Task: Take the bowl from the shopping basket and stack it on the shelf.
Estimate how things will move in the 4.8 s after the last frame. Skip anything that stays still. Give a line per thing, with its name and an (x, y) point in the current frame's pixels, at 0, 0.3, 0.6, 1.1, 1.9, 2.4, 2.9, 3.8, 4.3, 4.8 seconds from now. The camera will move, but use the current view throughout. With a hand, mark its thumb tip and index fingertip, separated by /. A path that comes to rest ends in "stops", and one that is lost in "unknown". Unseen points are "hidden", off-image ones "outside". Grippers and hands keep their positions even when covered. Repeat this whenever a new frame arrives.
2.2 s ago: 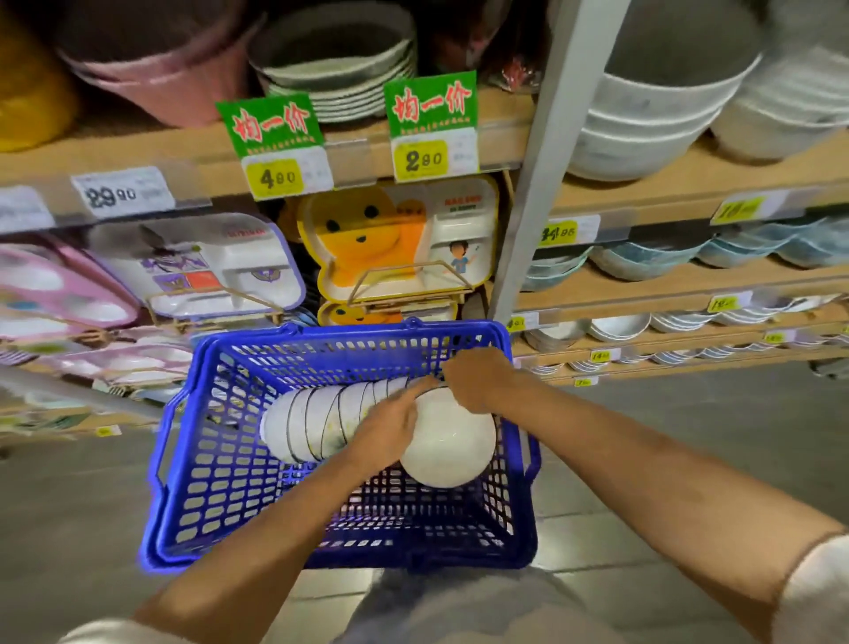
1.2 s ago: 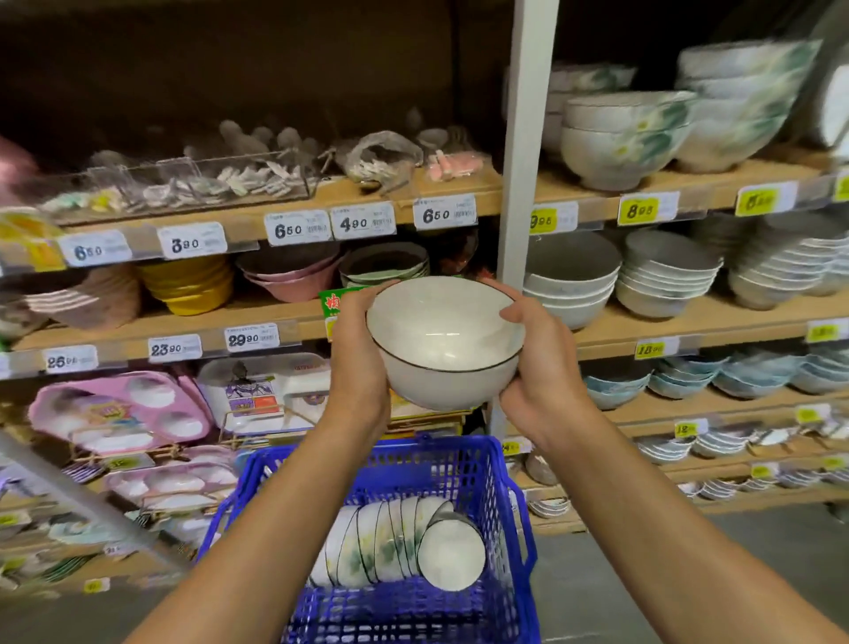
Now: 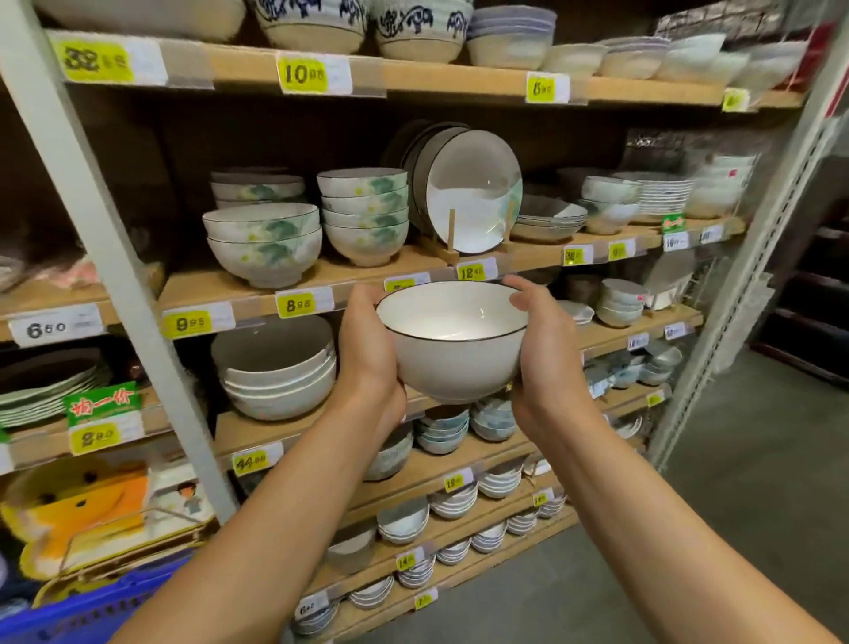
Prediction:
white bowl with green lotus pattern: (454, 340) (432, 284) (401, 224) (390, 188) (426, 171) (415, 124) (388, 131) (362, 163) stops
left hand: (386, 288)/(419, 293) (375, 245)/(406, 256) (348, 185)/(368, 187) (348, 144)/(374, 150) (389, 157)/(403, 148) (380, 105)/(384, 112) (351, 112)/(356, 117) (334, 166)/(335, 160) (350, 190)/(343, 157) (352, 175)/(333, 155)
right hand: (512, 295)/(489, 271) (479, 257)/(462, 235) (441, 195)/(422, 180) (414, 165)/(388, 165) (443, 171)/(427, 158) (454, 103)/(417, 109) (418, 100)/(387, 110) (381, 168)/(379, 164) (381, 169)/(379, 174) (387, 165)/(377, 178)

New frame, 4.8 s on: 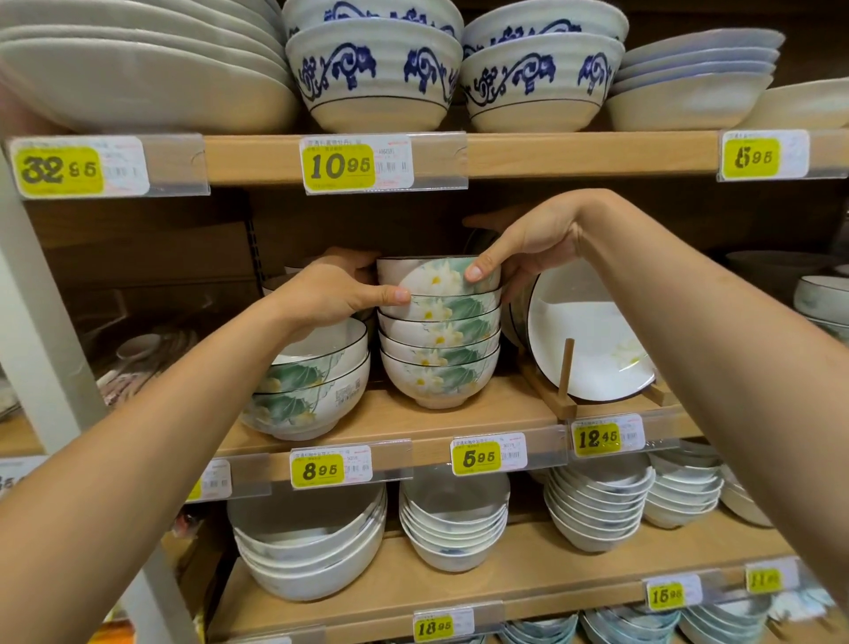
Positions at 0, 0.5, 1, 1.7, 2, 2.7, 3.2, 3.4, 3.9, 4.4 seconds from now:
white bowl with green lotus pattern: (439, 279) (440, 278) (440, 273) (436, 271) (430, 263) (421, 251) (417, 246) stops
stack of four lotus pattern bowls: (440, 352) (440, 352) (440, 352) (437, 334) (432, 320) (423, 291) (418, 283) stops
left hand: (415, 294)/(401, 259) (417, 297)/(410, 258) (449, 390)/(415, 330) (441, 355)/(391, 332) (409, 342)/(420, 337) (399, 310)/(414, 313) (396, 295)/(411, 286) (397, 293)/(411, 284) (400, 289)/(415, 284) (397, 300)/(415, 293)
right hand: (468, 280)/(457, 291) (466, 281)/(454, 293) (461, 385)/(487, 317) (444, 357)/(469, 335) (432, 340)/(465, 332) (430, 319)/(435, 324) (422, 306)/(429, 298) stops

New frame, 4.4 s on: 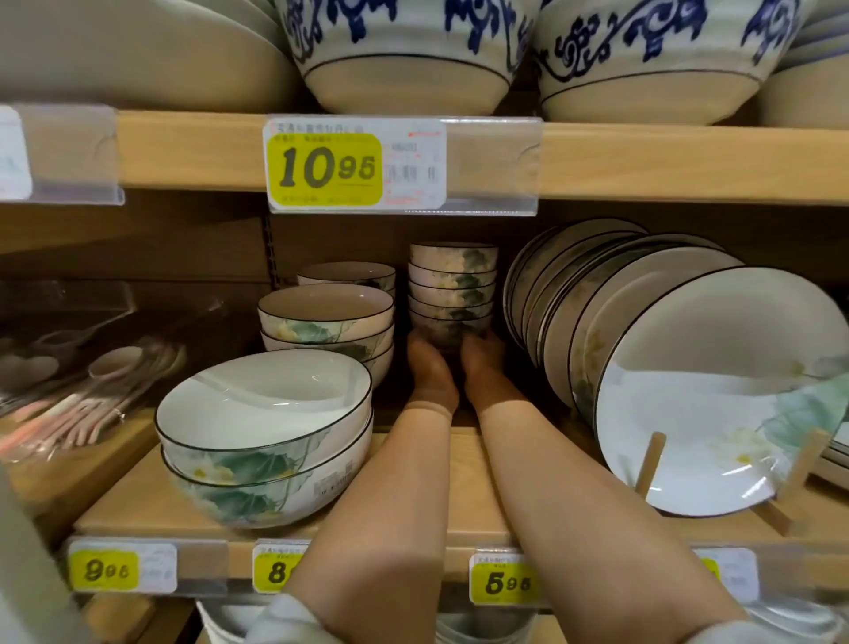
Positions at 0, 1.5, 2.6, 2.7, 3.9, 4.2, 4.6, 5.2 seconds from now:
right hand: (458, 330)/(469, 320) outside outside outside outside outside outside outside

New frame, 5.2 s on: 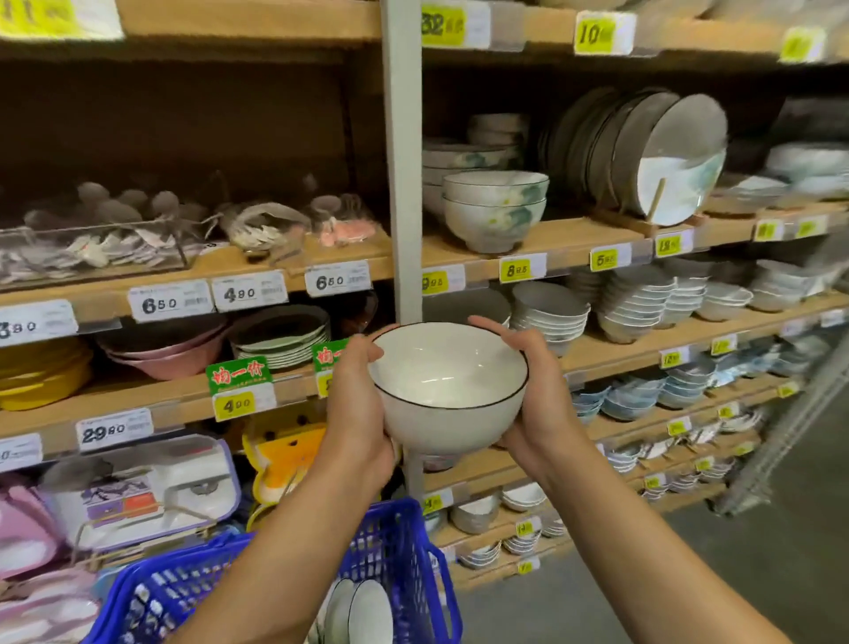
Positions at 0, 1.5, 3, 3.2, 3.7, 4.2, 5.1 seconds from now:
white bowl with green lotus pattern: (448, 386) (601, 210) (582, 200) (579, 200) stops
left hand: (379, 350)/(410, 331) (577, 181)/(589, 183) (565, 194)/(568, 187) (565, 197)/(559, 190) (593, 243)/(602, 226) (556, 476)/(575, 450) outside
right hand: (503, 332)/(467, 317) (635, 188)/(619, 174) (629, 184)/(608, 177) (623, 182)/(607, 177) (645, 230)/(640, 219) (593, 400)/(586, 409) outside

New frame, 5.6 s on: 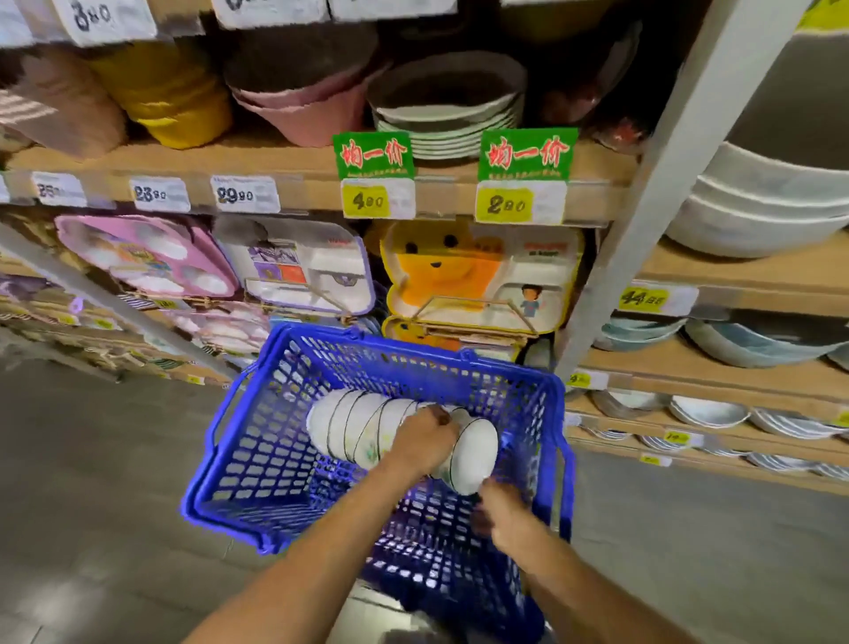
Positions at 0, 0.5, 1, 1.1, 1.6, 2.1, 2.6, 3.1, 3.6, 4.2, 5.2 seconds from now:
white bowl with green lotus pattern: (470, 454) (475, 461) (482, 463) (483, 462) (455, 419) (625, 334) hidden hidden hidden outside outside
left hand: (457, 421)/(455, 438) (474, 441)/(475, 420) (467, 435)/(486, 412) (463, 429)/(484, 408) (407, 387)/(450, 369) (535, 289)/(598, 238) unknown

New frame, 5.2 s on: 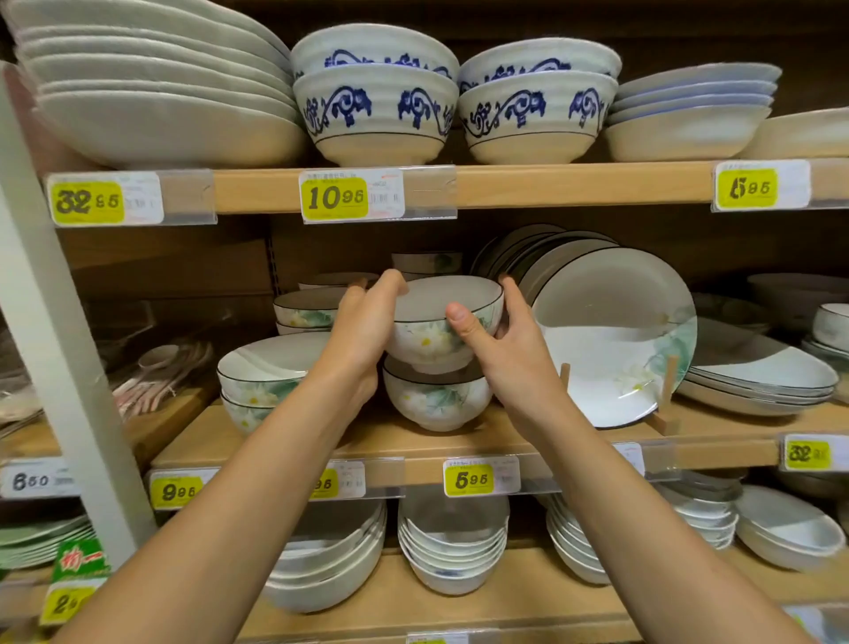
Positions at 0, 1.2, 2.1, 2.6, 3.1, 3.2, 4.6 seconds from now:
white bowl with green lotus pattern: (442, 323) (451, 350) (432, 336) (432, 336) hidden hidden hidden
left hand: (413, 283)/(407, 290) (408, 325)/(417, 309) (283, 396)/(316, 367) outside outside outside outside
right hand: (445, 303)/(496, 269) (460, 342)/(493, 307) (480, 432)/(438, 430) outside outside outside outside

